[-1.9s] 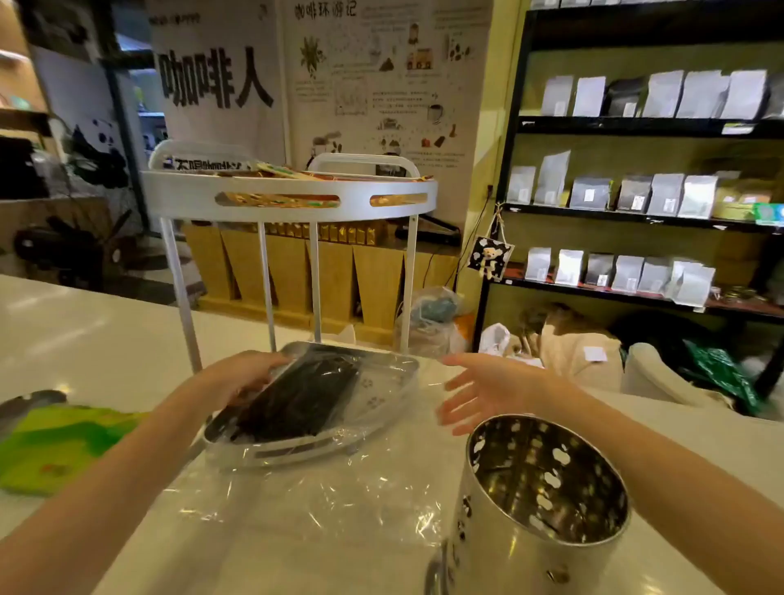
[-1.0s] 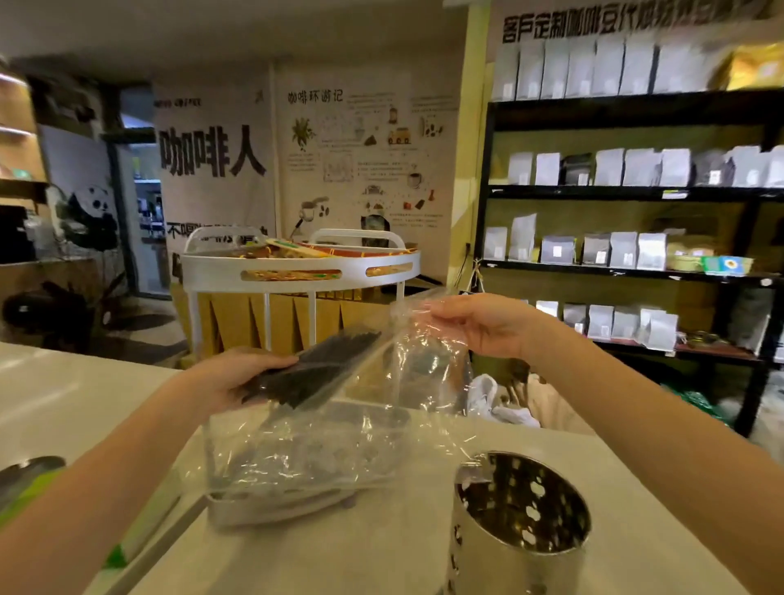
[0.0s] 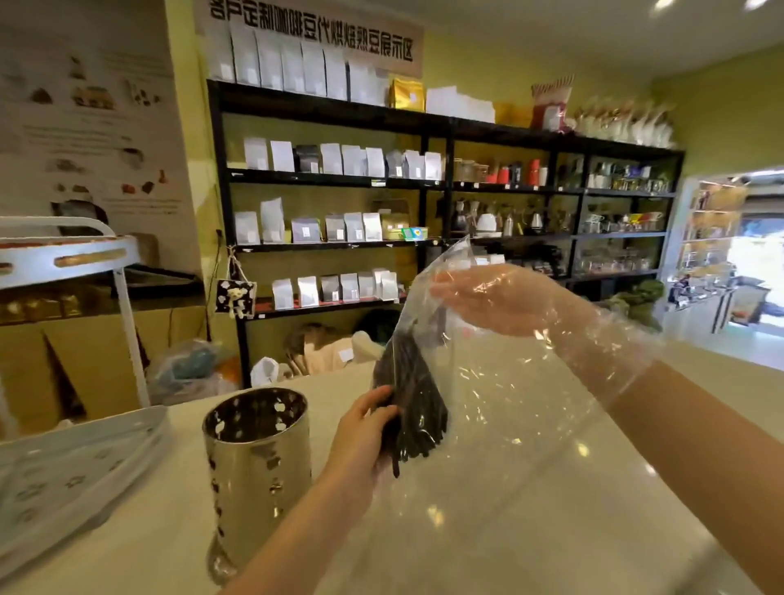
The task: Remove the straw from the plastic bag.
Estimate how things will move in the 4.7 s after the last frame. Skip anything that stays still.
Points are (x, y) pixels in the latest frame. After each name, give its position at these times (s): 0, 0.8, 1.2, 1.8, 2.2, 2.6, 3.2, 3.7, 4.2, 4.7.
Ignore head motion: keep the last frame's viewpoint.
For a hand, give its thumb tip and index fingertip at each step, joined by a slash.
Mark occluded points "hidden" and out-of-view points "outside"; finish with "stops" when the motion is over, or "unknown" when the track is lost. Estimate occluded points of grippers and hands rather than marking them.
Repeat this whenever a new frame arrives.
clear plastic bag: (496, 399) (448, 508) (441, 502) (457, 500) (457, 500) (472, 504) (472, 495) (472, 495) (483, 527) (475, 558)
bundle of black straws: (413, 399) (373, 465) (382, 468) stops
left hand: (393, 407)/(399, 389) (381, 475)/(358, 450) (385, 487)/(386, 452) (385, 561)/(394, 504) (384, 564)/(399, 507) (409, 553)/(411, 521) (535, 574)/(529, 512) (512, 538)/(528, 518) (501, 502)/(511, 500) (388, 488)/(369, 461)
right hand: (452, 296)/(440, 297) (472, 434)/(466, 430) (432, 481)/(420, 462) (403, 592)/(383, 579) (425, 560)/(415, 559) outside (540, 565)/(508, 519) (568, 553)/(558, 555) (570, 553)/(555, 558) (463, 438)/(479, 425)

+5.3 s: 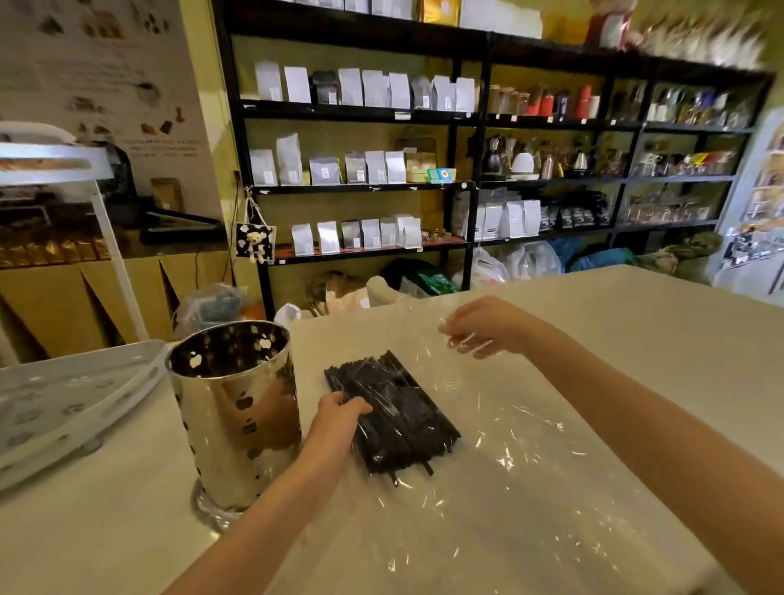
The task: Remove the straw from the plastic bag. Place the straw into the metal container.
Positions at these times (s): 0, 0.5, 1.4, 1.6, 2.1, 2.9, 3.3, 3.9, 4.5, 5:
clear plastic bag: (478, 454) (475, 363) (382, 255) (348, 250) (311, 217) (291, 209) (276, 188) (277, 169) (257, 176) (262, 185)
bundle of black straws: (392, 411) (407, 405) (233, 235) (208, 209) (194, 149) (195, 168) (175, 182) (186, 185) (194, 246) (196, 266)
left hand: (370, 404)/(356, 395) (377, 378)/(405, 399) (263, 202)/(280, 224) (239, 198)/(242, 212) (225, 156)/(220, 166) (228, 184)/(206, 174) (201, 179)/(176, 162) (207, 159)/(178, 139) (186, 170)/(185, 167) (186, 194)/(190, 178)
right hand: (442, 331)/(443, 337) (382, 216)/(382, 227) (389, 33)/(386, 63) (338, 73)/(351, 99) (340, 98)/(322, 96) (327, 111)/(312, 109) (333, 116)/(313, 106) (303, 181)/(288, 175) (283, 221)/(263, 205) (289, 237)/(266, 219)

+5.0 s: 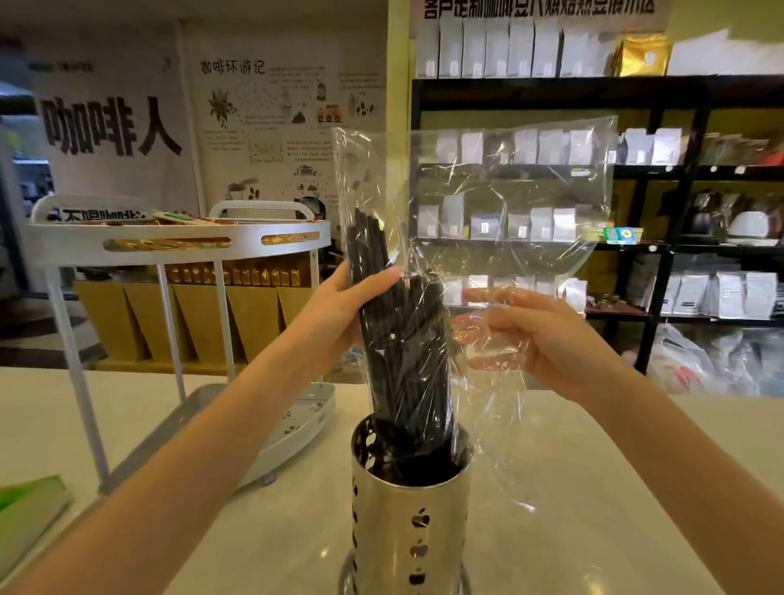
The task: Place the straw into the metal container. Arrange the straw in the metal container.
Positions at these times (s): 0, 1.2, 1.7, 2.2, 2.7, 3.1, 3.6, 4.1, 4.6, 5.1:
clear plastic bag: (468, 270) (491, 242) (522, 217) (556, 135) (543, 141) (573, 91) outside (666, 561) outside (563, 546)
bundle of black straws: (404, 362) (409, 371) (416, 383) (420, 425) stops
left hand: (400, 279)/(400, 259) (432, 337)/(428, 311) (439, 336)/(435, 305) (430, 285)/(431, 242) (418, 282)/(430, 273) (417, 270)/(432, 256) (582, 264)/(567, 213) (591, 589)/(546, 450) outside/(558, 573) (632, 513)/(645, 463)
right hand: (483, 324)/(462, 303) (489, 320)/(472, 294) (510, 316)/(497, 292) (524, 259)/(514, 221) (526, 261)/(513, 236) (545, 223)/(533, 188) outside (690, 498)/(734, 504) (693, 542)/(681, 525) (602, 428)/(595, 418)

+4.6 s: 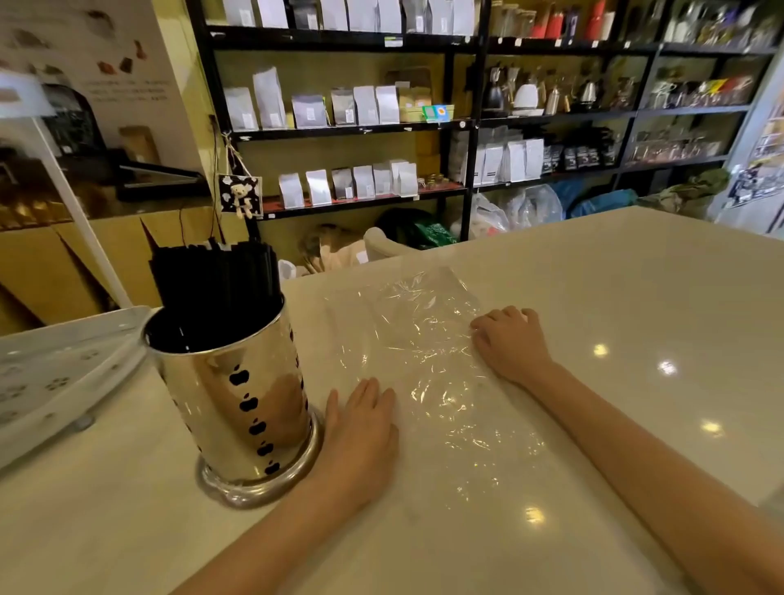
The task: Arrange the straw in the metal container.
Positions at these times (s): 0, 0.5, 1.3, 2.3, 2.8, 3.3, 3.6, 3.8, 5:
clear plastic bag: (429, 380) (294, 328) stops
bundle of black straws: (218, 294) (218, 294) (210, 298) (194, 299) stops
single black straw: hidden hidden hidden (296, 160) (35, 189) hidden hidden hidden hidden
left hand: (384, 414)/(392, 383) (411, 304)/(422, 266) (212, 295)/(196, 228) (220, 241)/(227, 207) outside (152, 246)/(168, 212) (141, 235)/(168, 227) (113, 222)/(139, 211) (15, 182)/outside
right hand: (479, 330)/(474, 323) (405, 260)/(402, 256) (194, 274)/(182, 223) (388, 66)/(383, 50) (245, 258)/(228, 252) (227, 233)/(209, 225) (172, 271)/(175, 237) (189, 268)/(188, 250) (274, 83)/(270, 66)

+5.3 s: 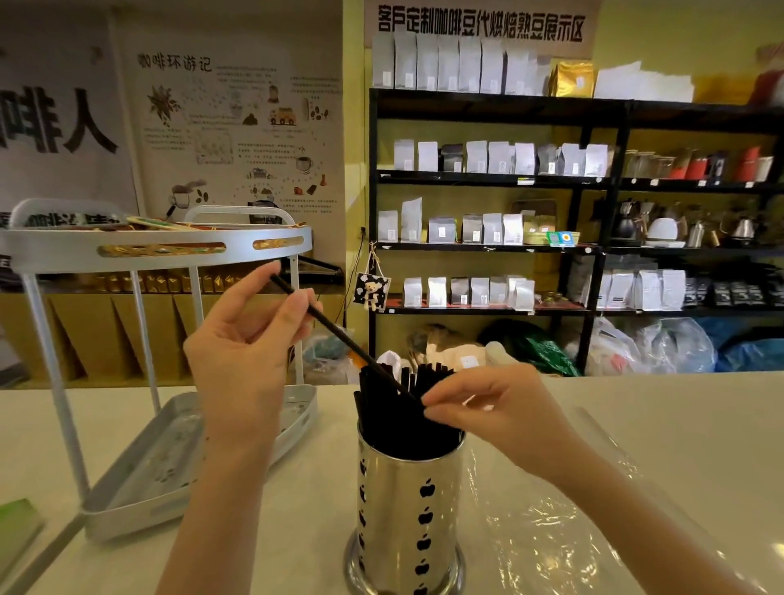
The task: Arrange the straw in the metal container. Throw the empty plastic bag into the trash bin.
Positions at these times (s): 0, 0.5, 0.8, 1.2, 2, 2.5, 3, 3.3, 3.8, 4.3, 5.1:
clear plastic bag: (564, 515) (564, 515) (564, 515) (564, 515) (564, 515) (564, 515) (564, 515) (564, 515) (564, 515) (616, 546) (672, 552)
single black straw: hidden hidden hidden hidden (499, 293) (381, 325) hidden hidden hidden hidden hidden
left hand: (304, 294)/(283, 255) (393, 372)/(406, 358) (396, 387)/(404, 382) (407, 363)/(416, 347) (444, 376)/(442, 336) (313, 294)/(307, 267) (421, 366)/(427, 335) (406, 362)/(399, 361) (581, 431)/(566, 366) (534, 509)/(492, 475) (548, 449)/(526, 419)
right hand: (429, 410)/(417, 400) (387, 412)/(378, 380) (456, 387)/(466, 351) (440, 398)/(450, 396) (523, 230)/(522, 210) (481, 357)/(475, 359) (497, 392)/(486, 409) (545, 424)/(540, 450) (702, 490)/(684, 467) (657, 489)/(675, 494) (735, 460)/(708, 434)

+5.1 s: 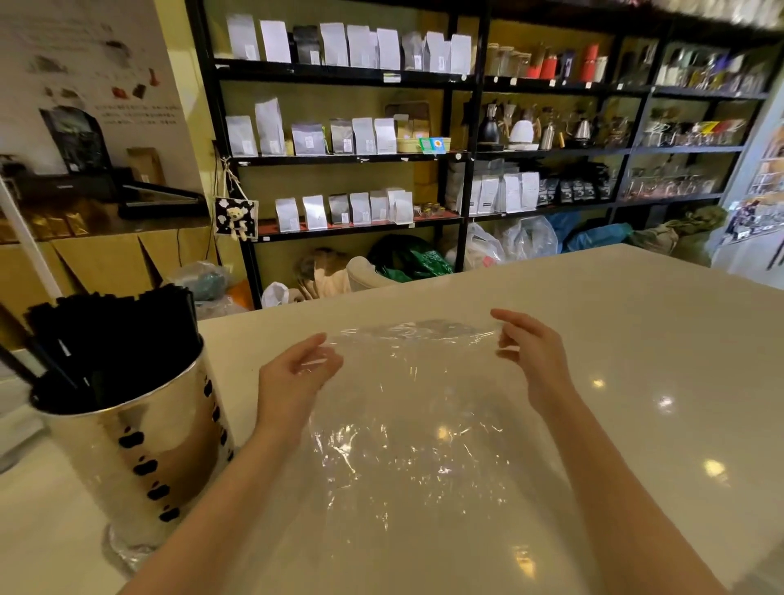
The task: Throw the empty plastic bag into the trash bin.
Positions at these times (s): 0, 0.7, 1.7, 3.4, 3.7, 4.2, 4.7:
clear plastic bag: (410, 429) (415, 393) (404, 363) hidden hidden outside outside
left hand: (341, 356)/(325, 330) (333, 341)/(333, 330) (365, 356)/(363, 331) unknown
right hand: (507, 331)/(490, 313) (495, 344)/(486, 317) (459, 322)/(454, 321) outside outside outside outside

